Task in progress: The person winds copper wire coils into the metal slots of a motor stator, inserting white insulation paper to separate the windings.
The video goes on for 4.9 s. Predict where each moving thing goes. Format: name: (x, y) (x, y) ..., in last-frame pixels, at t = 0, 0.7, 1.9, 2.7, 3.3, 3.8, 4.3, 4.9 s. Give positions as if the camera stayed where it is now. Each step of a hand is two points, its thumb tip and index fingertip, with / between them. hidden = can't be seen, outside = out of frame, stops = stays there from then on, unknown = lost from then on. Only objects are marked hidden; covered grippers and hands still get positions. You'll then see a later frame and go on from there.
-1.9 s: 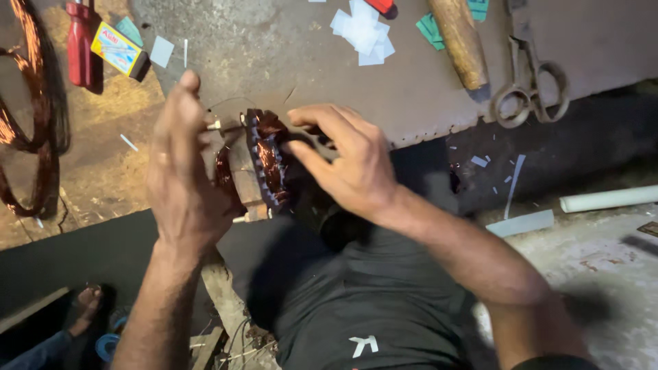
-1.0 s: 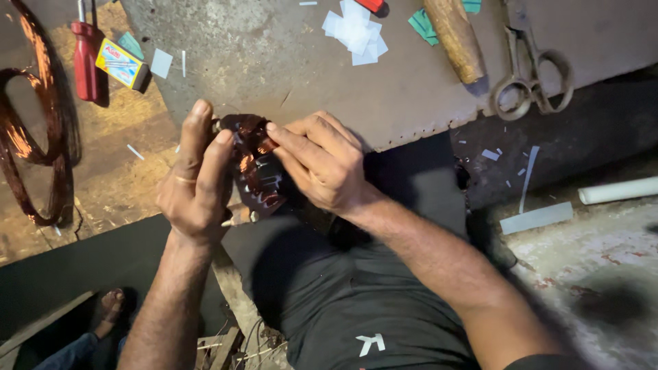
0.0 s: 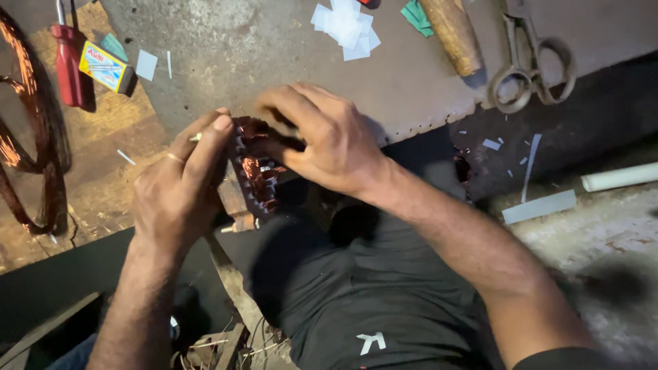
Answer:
motor stator with copper windings: (242, 173) (234, 179) (249, 159) (245, 156) (257, 161) (249, 159) (251, 164) (245, 174)
left hand: (225, 150)/(226, 118) (233, 150)/(193, 115) (246, 159)/(243, 91) (216, 136)/(191, 104) (248, 149)/(251, 178) (252, 148)/(265, 158) (246, 168)/(260, 170) (229, 182)/(241, 167)
right hand: (273, 135)/(265, 103) (262, 149)/(249, 127) (278, 178)/(267, 164) (287, 168)/(298, 115) (302, 170)/(291, 153) (282, 180)/(274, 160) (300, 168)/(294, 153) (291, 180)/(288, 166)

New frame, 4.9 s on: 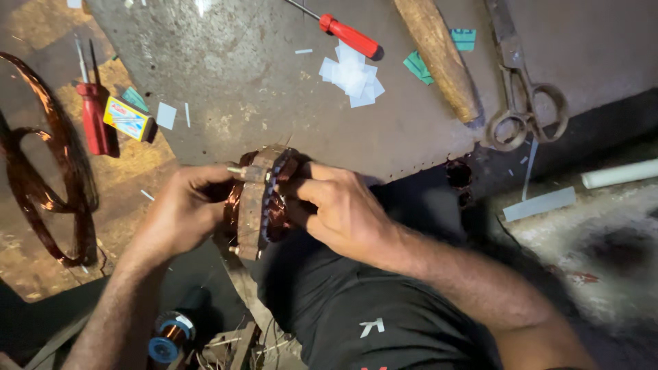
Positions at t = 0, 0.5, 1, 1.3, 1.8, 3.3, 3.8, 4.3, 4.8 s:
left hand: (241, 207)/(252, 192) (244, 198)/(250, 185) (247, 192)/(254, 188) (251, 191)/(257, 181) (248, 189)/(247, 171) (251, 180)/(255, 170) (241, 177)/(253, 177) (233, 197)/(242, 177) (238, 187)/(240, 172)
right hand: (300, 211)/(298, 199) (297, 203)/(287, 180) (292, 206)/(284, 184) (292, 200)/(286, 185) (303, 203)/(292, 189) (303, 217)/(291, 207) (309, 231)/(307, 211) (288, 206)/(295, 195) (289, 207)/(290, 190)

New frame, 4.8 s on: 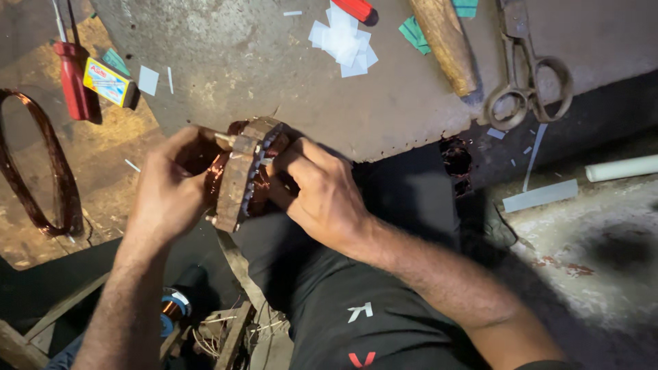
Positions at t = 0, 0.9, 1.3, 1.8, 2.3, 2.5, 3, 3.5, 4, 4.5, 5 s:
small white insulation paper piece: hidden hidden hidden hidden hidden hidden hidden (350, 158) (332, 229) (326, 254) (290, 174)
left hand: (225, 161)/(227, 146) (241, 154)/(241, 142) (241, 153)/(241, 141) (240, 152)/(239, 141) (248, 152)/(250, 136) (244, 149)/(249, 135) (241, 151)/(238, 124) (291, 257)/(277, 254) (325, 236)/(319, 216) (321, 259)/(320, 246) (137, 288)/(133, 284)
right hand: (274, 183)/(275, 164) (286, 205)/(274, 191) (286, 204)/(272, 188) (288, 205)/(273, 190) (292, 193)/(272, 182) (295, 200)/(275, 184) (345, 117)/(352, 77) (354, 179)/(352, 167) (340, 229)/(342, 219) (335, 255)/(335, 247) (303, 184)/(306, 173)

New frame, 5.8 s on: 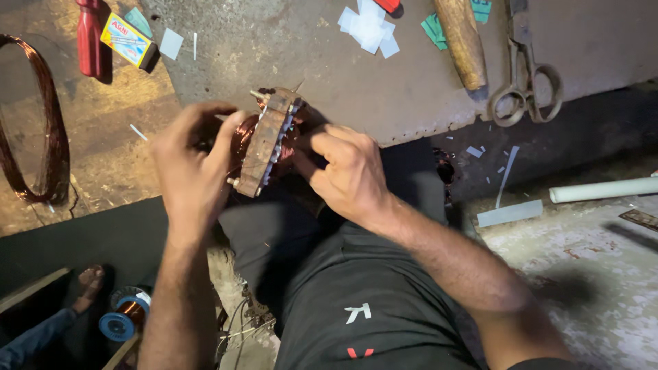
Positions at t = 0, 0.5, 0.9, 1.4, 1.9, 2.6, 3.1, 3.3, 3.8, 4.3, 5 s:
motor stator with copper windings: (265, 142) (262, 143) (259, 143) (262, 144) (262, 139) (259, 133) (288, 138) (295, 140) (282, 162) (274, 166) (294, 146)
left hand: (237, 116)/(230, 109) (253, 129)/(254, 114) (253, 128)/(255, 115) (259, 128)/(260, 118) (253, 126)/(257, 112) (243, 112)/(235, 102) (302, 129)/(283, 112) (305, 142)/(289, 125) (307, 152)/(300, 129) (290, 159)/(290, 123) (316, 160)/(310, 127)
right hand: (301, 158)/(313, 154) (325, 154)/(321, 153) (326, 148)/(313, 152) (315, 145)/(311, 154) (330, 156)/(309, 153) (333, 155)/(318, 143) (298, 172)/(282, 172) (298, 173)/(288, 166) (363, 132)/(363, 127) (324, 190)/(315, 185) (313, 178)/(294, 178)

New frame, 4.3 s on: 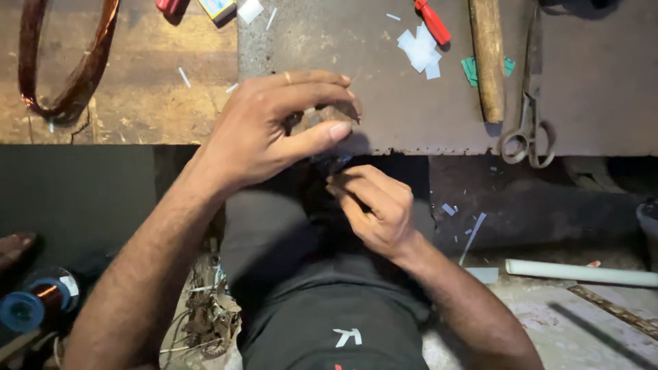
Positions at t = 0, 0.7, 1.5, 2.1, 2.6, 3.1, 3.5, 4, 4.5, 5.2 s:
motor stator with copper windings: (324, 134) (335, 130) (336, 128) (333, 114) (318, 135) (323, 135) (324, 131) (300, 183) (310, 131) (318, 126)
small red-handled screwdriver: (429, 17) (429, 17) (429, 17) (429, 17) (429, 17) (429, 17) (429, 17) (429, 17) (437, 3) (346, 209)
left hand: (340, 132)/(344, 103) (365, 138)/(355, 116) (364, 131)/(356, 113) (361, 117)/(340, 44) (319, 184)/(304, 119) (299, 204)/(260, 104) (292, 119)/(309, 33) (235, 131)/(256, 96) (312, 133)/(305, 82) (324, 123)/(303, 87)
right hand: (338, 187)/(334, 178) (327, 176)/(313, 168) (325, 166)/(317, 161) (366, 173)/(354, 158) (316, 188)/(336, 151) (407, 171)/(414, 148) (412, 95)/(369, 50) (388, 151)/(334, 108) (429, 8)/outside (340, 202)/(335, 178)

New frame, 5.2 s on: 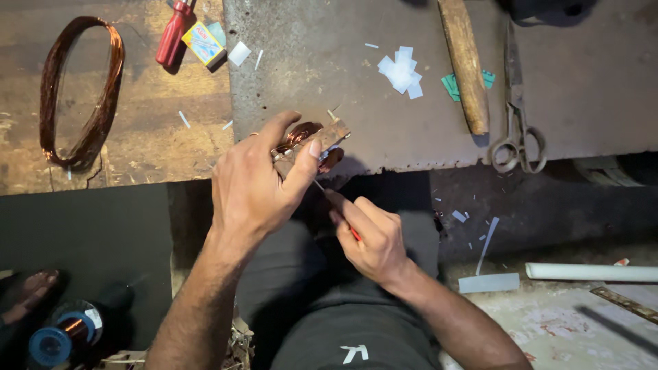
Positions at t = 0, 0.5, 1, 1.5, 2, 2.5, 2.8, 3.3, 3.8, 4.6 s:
motor stator with copper windings: (311, 147) (307, 146) (309, 146) (311, 140) (308, 145) (330, 131) (333, 130) stops
small red-handled screwdriver: (345, 222) (344, 225) (320, 189) (301, 181) (305, 185) (341, 189) (343, 192) (340, 197) (329, 197) (341, 195)
left hand: (315, 144)/(295, 112) (314, 148)/(296, 120) (317, 145)/(296, 111) (309, 123)/(313, 114) (290, 104)/(298, 104) (346, 113)/(325, 93) (351, 117)/(330, 110) (354, 121)/(333, 112) stops
right hand: (340, 216)/(333, 193) (337, 218)/(329, 194) (317, 201)/(312, 179) (259, 246)/(297, 243) (266, 249)/(314, 247) (312, 262)/(356, 256) (317, 270)/(359, 263) (322, 285)/(371, 276) (313, 264)/(356, 264) (312, 267)/(355, 267)

